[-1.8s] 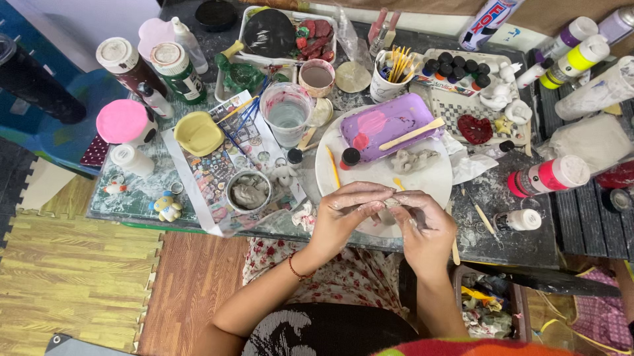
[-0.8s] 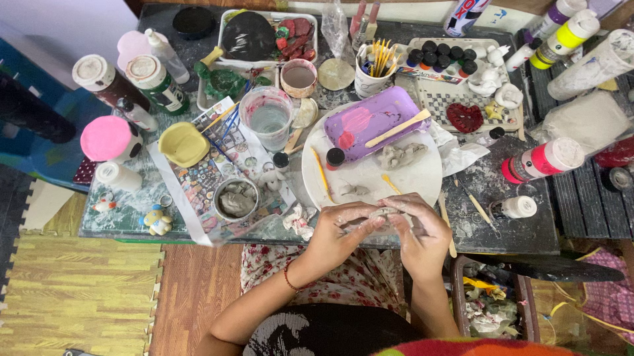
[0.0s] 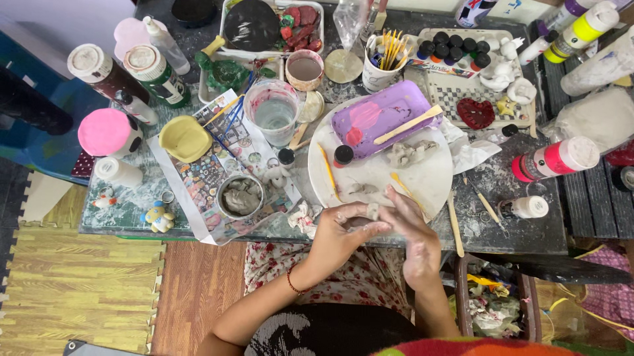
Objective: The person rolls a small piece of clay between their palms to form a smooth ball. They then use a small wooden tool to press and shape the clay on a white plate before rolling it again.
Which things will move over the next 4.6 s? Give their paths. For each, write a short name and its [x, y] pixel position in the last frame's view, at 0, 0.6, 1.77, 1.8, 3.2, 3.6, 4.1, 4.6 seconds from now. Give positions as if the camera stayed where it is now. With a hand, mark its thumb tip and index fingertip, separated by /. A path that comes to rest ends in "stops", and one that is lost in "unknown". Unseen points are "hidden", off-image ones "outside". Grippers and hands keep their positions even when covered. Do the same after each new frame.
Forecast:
small grey clay piece: [372, 211] [388, 228] [390, 225] [390, 225] [391, 234] [395, 233] [360, 198] [350, 193]
left hand: [383, 228]/[385, 215] [380, 249]/[393, 232] [385, 238]/[398, 222] [386, 241]/[399, 222] [389, 238]/[404, 231] [386, 230]/[399, 231] [360, 208]/[366, 191] [353, 201]/[361, 180]
right hand: [421, 241]/[382, 210] [389, 230]/[388, 215] [406, 222]/[385, 207] [405, 221]/[385, 207] [390, 243]/[396, 223] [387, 237]/[401, 224] [401, 204]/[402, 188] [385, 190]/[381, 177]

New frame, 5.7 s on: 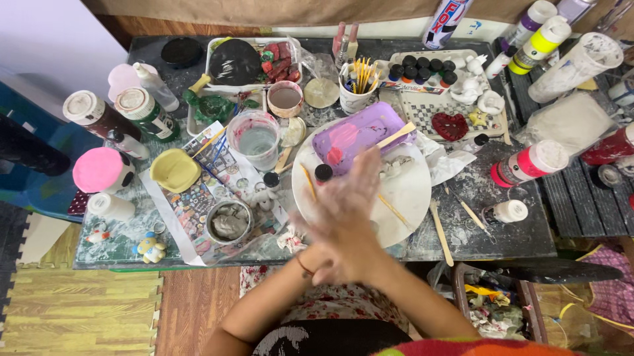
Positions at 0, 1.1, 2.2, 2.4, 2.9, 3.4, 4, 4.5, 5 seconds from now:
small grey clay piece: hidden hidden [322, 207] [326, 208] [338, 210] hidden hidden [345, 216] hidden
left hand: [324, 212]/[359, 163] [329, 200]/[350, 149] [315, 189]/[326, 184] [325, 195]/[331, 184] [337, 201]/[344, 177] [349, 209]/[350, 166] [339, 209]/[344, 166] [354, 218]/[366, 178] [343, 213]/[351, 168]
right hand: [323, 278]/[312, 199] [360, 220]/[413, 142] [361, 204]/[356, 188] [362, 202]/[362, 186] [351, 222]/[355, 205] [353, 223]/[358, 204] [359, 227]/[363, 210] [355, 230]/[362, 211] [370, 215]/[376, 201]

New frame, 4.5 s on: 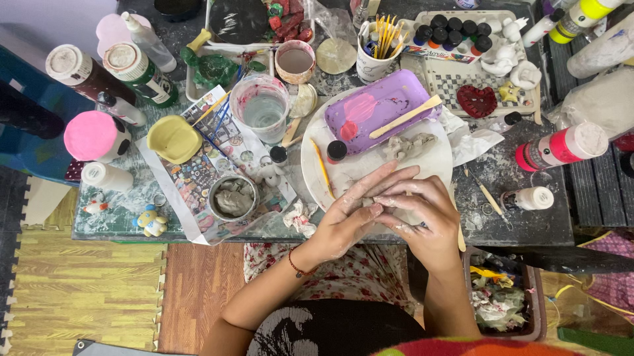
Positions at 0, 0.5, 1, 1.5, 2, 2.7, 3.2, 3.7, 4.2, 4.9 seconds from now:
left hand: [379, 206]/[395, 161] [366, 200]/[378, 149] [349, 189]/[345, 137] [352, 191]/[352, 145] [373, 211]/[369, 154] [377, 194]/[367, 129] [333, 157]/[377, 128] [340, 165]/[354, 111] [318, 137]/[359, 109] [288, 243]/[259, 161]
right hand: [376, 217]/[387, 197] [394, 201]/[403, 187] [376, 193]/[370, 177] [379, 193]/[378, 174] [389, 196]/[397, 157] [320, 248]/[322, 179] [353, 193]/[388, 132] [346, 162]/[382, 90] [327, 212]/[331, 122] [317, 220]/[296, 159]

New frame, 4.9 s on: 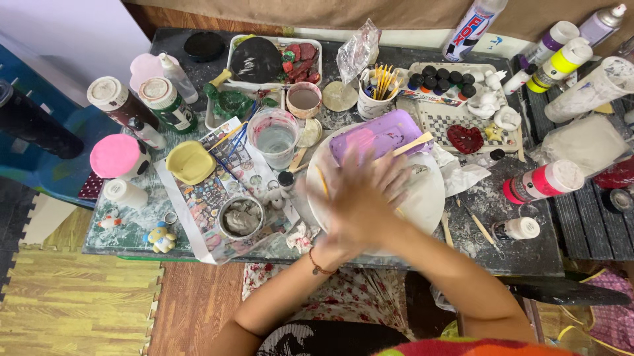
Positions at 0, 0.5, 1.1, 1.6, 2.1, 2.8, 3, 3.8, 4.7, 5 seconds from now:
small grey clay piece: hidden hidden [361, 236] [390, 236] [400, 251] [399, 261] [402, 261] [392, 255] [390, 243] [399, 234]
left hand: [296, 251]/[276, 176] [299, 236]/[306, 164] [349, 187]/[394, 178] [385, 235]/[395, 235] [394, 258]/[400, 246] [393, 271]/[399, 257] [395, 267]/[403, 259] [396, 263]/[398, 253] [392, 256]/[395, 235] [396, 263]/[396, 247]
right hand: [319, 241]/[302, 183] [320, 238]/[314, 175] [363, 244]/[364, 218] [380, 253]/[399, 229] [392, 255]/[401, 240] [394, 270]/[401, 253] [393, 268]/[403, 248] [390, 270]/[400, 247] [385, 262]/[401, 230] [405, 264]/[408, 234]

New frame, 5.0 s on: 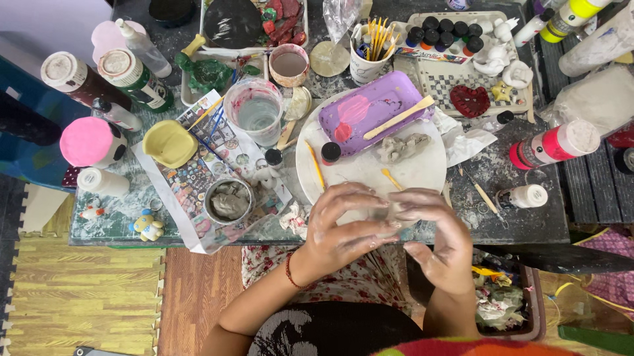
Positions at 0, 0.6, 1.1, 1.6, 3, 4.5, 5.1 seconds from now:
small grey clay piece: [394, 214] [390, 222] [360, 199] [371, 213] [352, 194] [375, 226] [345, 202]
left hand: [391, 243]/[391, 228] [384, 229]/[394, 206] [360, 214]/[365, 191] [369, 231]/[374, 207] [348, 207]/[351, 184] [368, 235]/[372, 222] [348, 211]/[357, 192]
right hand: [401, 246]/[404, 213] [384, 236]/[398, 212] [376, 227]/[389, 202] [387, 234]/[387, 210] [378, 226]/[389, 200] [375, 239]/[377, 226] [375, 195]/[377, 177]

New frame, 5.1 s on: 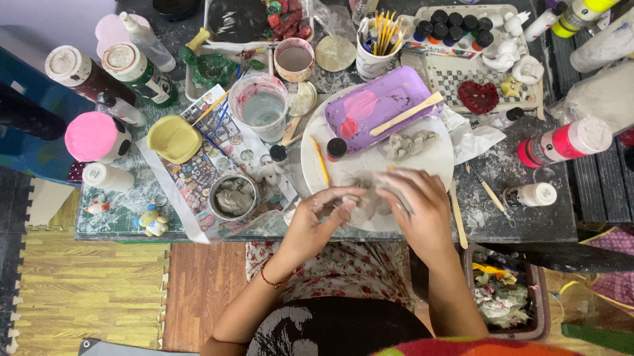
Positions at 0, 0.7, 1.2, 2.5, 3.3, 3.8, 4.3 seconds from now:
small grey clay piece: [350, 202] [341, 206] hidden hidden hidden [367, 164] [402, 190]
left hand: [352, 211]/[362, 192] [351, 214]/[346, 200] [361, 224]/[361, 182] [341, 66]/[390, 29] [333, 142]/[343, 76] [345, 140]/[380, 109] [389, 188]/[408, 189]
right hand: [380, 195]/[382, 177] [365, 195]/[363, 177] [387, 201]/[381, 153] [348, 82]/[342, 28] [325, 156]/[316, 78] [366, 180]/[375, 153] [385, 206]/[400, 177]

